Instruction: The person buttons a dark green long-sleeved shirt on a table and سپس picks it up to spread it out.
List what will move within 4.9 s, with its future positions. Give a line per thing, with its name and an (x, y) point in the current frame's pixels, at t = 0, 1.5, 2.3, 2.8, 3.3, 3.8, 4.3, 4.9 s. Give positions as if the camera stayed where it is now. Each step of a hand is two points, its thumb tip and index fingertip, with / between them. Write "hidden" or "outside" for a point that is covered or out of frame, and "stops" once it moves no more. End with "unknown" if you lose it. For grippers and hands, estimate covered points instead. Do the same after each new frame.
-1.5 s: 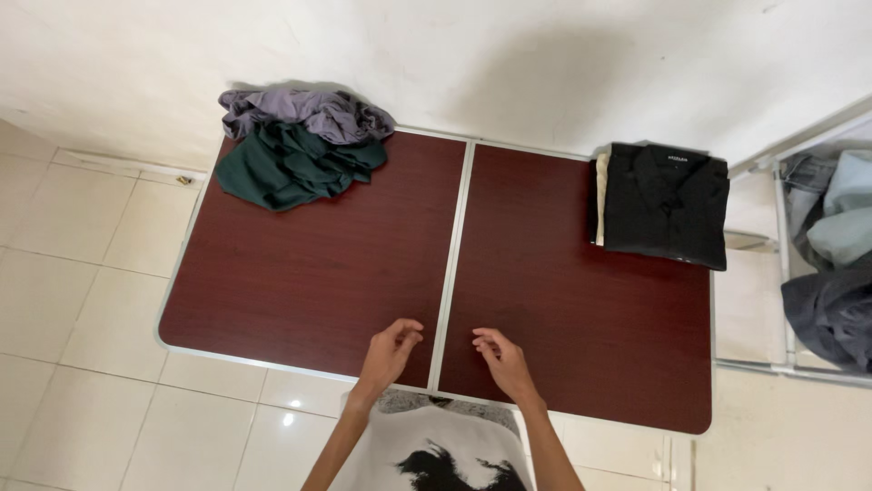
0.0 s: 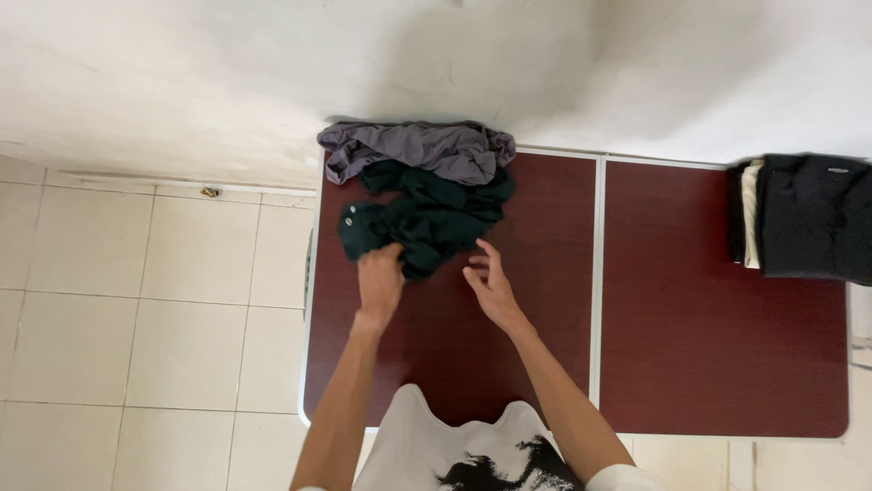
dark green long-sleeved shirt: (425, 218) (596, 328) (596, 318) (593, 322) (622, 317) (624, 320) (640, 331) (642, 355)
left hand: (398, 261)/(399, 256) (529, 298)/(531, 289) (602, 380)/(596, 330) (539, 372)/(538, 359) (581, 336)/(569, 348) (567, 317)/(552, 294) (580, 310)/(589, 288) (604, 365)/(584, 320)
right hand: (465, 269)/(480, 239) (684, 300)/(678, 293) (631, 316)/(614, 299) (733, 316)/(724, 302) (593, 369)/(610, 324) (634, 321)/(621, 312) (670, 405)/(655, 336) (752, 282)/(759, 262)

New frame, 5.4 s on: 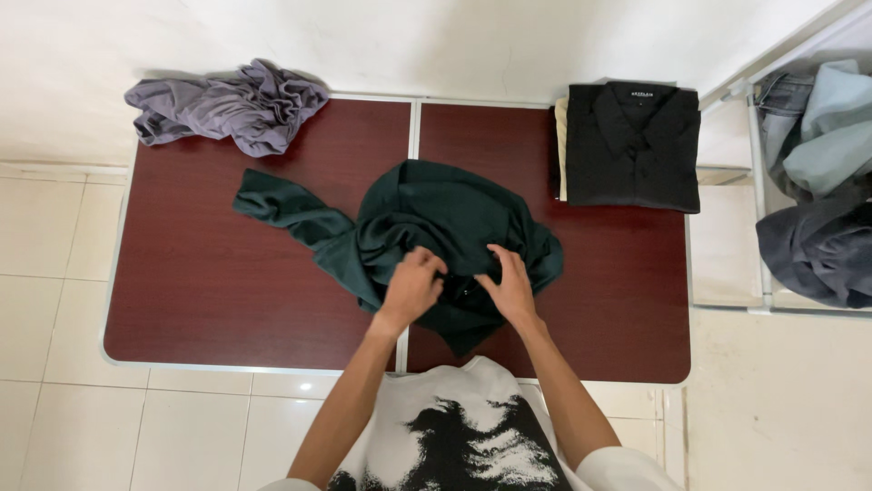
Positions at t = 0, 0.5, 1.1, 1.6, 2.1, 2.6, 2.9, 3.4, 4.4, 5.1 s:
left hand: (438, 282)/(441, 267) (432, 267)/(443, 241) (355, 210)/(347, 193) (464, 265)/(463, 239) (363, 231)/(373, 207) (436, 255)/(453, 228) (367, 244)/(379, 223) (388, 266)/(374, 248) (428, 259)/(425, 261) (450, 274)/(447, 269)
right hand: (477, 276)/(487, 251) (539, 218)/(542, 201) (505, 249)/(508, 234) (475, 282)/(473, 251) (600, 235)/(585, 237) (484, 247)/(472, 221) (524, 238)/(516, 220) (593, 233)/(593, 224) (462, 271)/(457, 255) (503, 273)/(504, 258)

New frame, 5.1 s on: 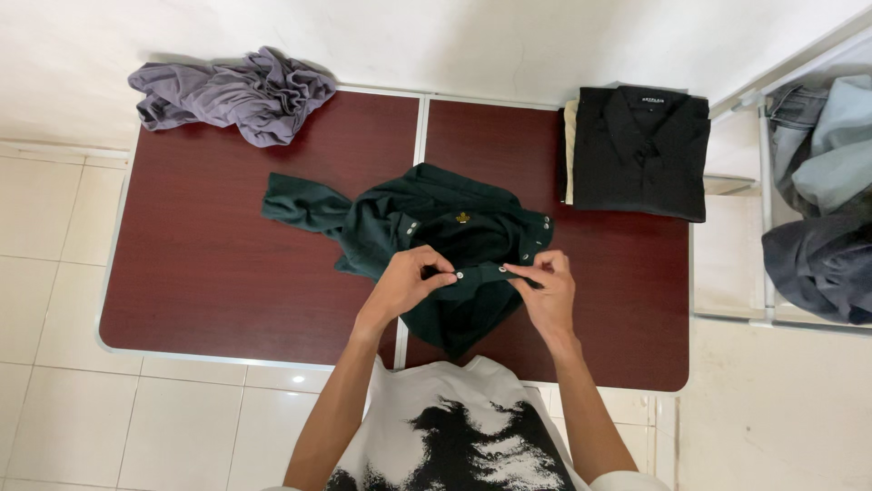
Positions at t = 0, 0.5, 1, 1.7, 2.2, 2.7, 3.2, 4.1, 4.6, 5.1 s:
left hand: (453, 279)/(449, 274) (453, 271)/(450, 271) (466, 277)/(462, 269) (449, 264)/(442, 260) (474, 278)/(468, 269) (472, 277)/(470, 271) (477, 284)/(474, 274) (460, 285)/(464, 276) (452, 288)/(459, 279) (409, 294)/(398, 292)
right hand: (505, 279)/(507, 264) (505, 286)/(503, 272) (488, 296)/(484, 282) (486, 294)/(485, 276) (483, 292)/(481, 281) (482, 290)/(483, 277) (483, 293)/(481, 272) (471, 288)/(474, 273) (463, 290)/(468, 275) (497, 299)/(500, 291)

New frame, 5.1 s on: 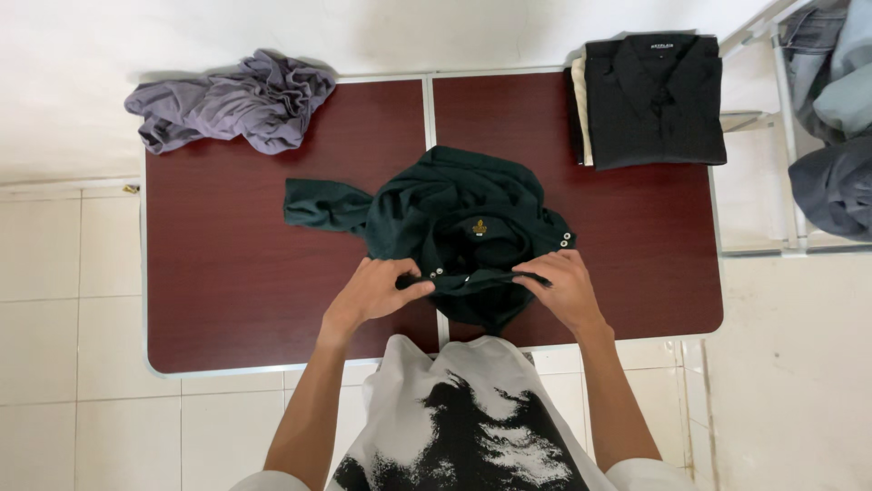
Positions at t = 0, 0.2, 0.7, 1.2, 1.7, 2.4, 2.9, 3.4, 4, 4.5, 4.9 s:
left hand: (426, 286)/(414, 285) (421, 289)/(417, 284) (433, 280)/(423, 269) (413, 246)/(411, 242) (469, 250)/(463, 246) (460, 253)/(459, 250) (472, 264)/(460, 247) (466, 260)/(461, 247) (456, 267)/(459, 257) (456, 267)/(458, 258) (467, 280)/(461, 264)
right hand: (515, 279)/(517, 271) (528, 268)/(528, 261) (526, 253)/(530, 242) (510, 240)/(518, 231) (481, 254)/(490, 241) (470, 260)/(478, 243) (480, 270)/(485, 234) (475, 263)/(475, 240) (468, 274)/(469, 257) (468, 276)/(470, 261) (482, 272)/(478, 256)

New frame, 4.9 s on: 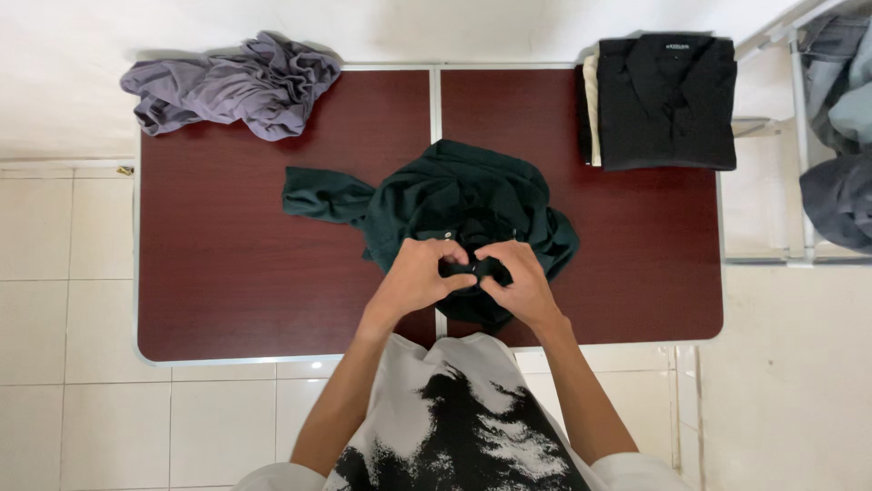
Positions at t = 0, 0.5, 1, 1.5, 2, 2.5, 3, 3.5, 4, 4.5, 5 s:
left hand: (471, 278)/(465, 262) (416, 261)/(406, 241) (415, 273)/(400, 267) (410, 278)/(404, 261) (414, 258)/(410, 257) (431, 233)/(435, 231) (466, 250)/(469, 247) (472, 256)/(471, 250) (482, 277)/(473, 253) (482, 272)/(478, 253) (430, 253)/(429, 249)
right hand: (486, 271)/(482, 255) (514, 267)/(517, 259) (531, 259)/(532, 252) (531, 270)/(526, 259) (552, 257)/(554, 252) (515, 263)/(516, 252) (483, 272)/(482, 257) (482, 268)/(485, 252) (483, 265)/(481, 250) (483, 262)/(483, 250) (506, 273)/(512, 258)

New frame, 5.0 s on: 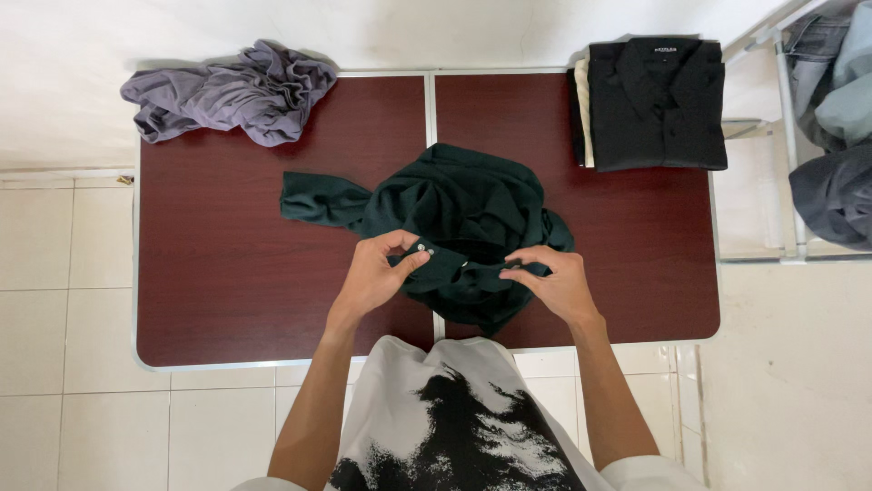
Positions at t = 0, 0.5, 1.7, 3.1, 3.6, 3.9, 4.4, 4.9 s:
left hand: (429, 255)/(428, 251) (454, 253)/(453, 247) (470, 269)/(474, 263) (465, 273)/(464, 262) (469, 279)/(468, 269) (465, 280)/(470, 275) (477, 285)/(475, 274) (455, 292)/(454, 275)
right hand: (504, 275)/(510, 260) (493, 284)/(495, 278) (488, 273)/(490, 270) (484, 274)/(488, 260) (485, 282)/(485, 277) (483, 284)/(484, 275) (481, 287)/(484, 265) (484, 293)/(489, 271)

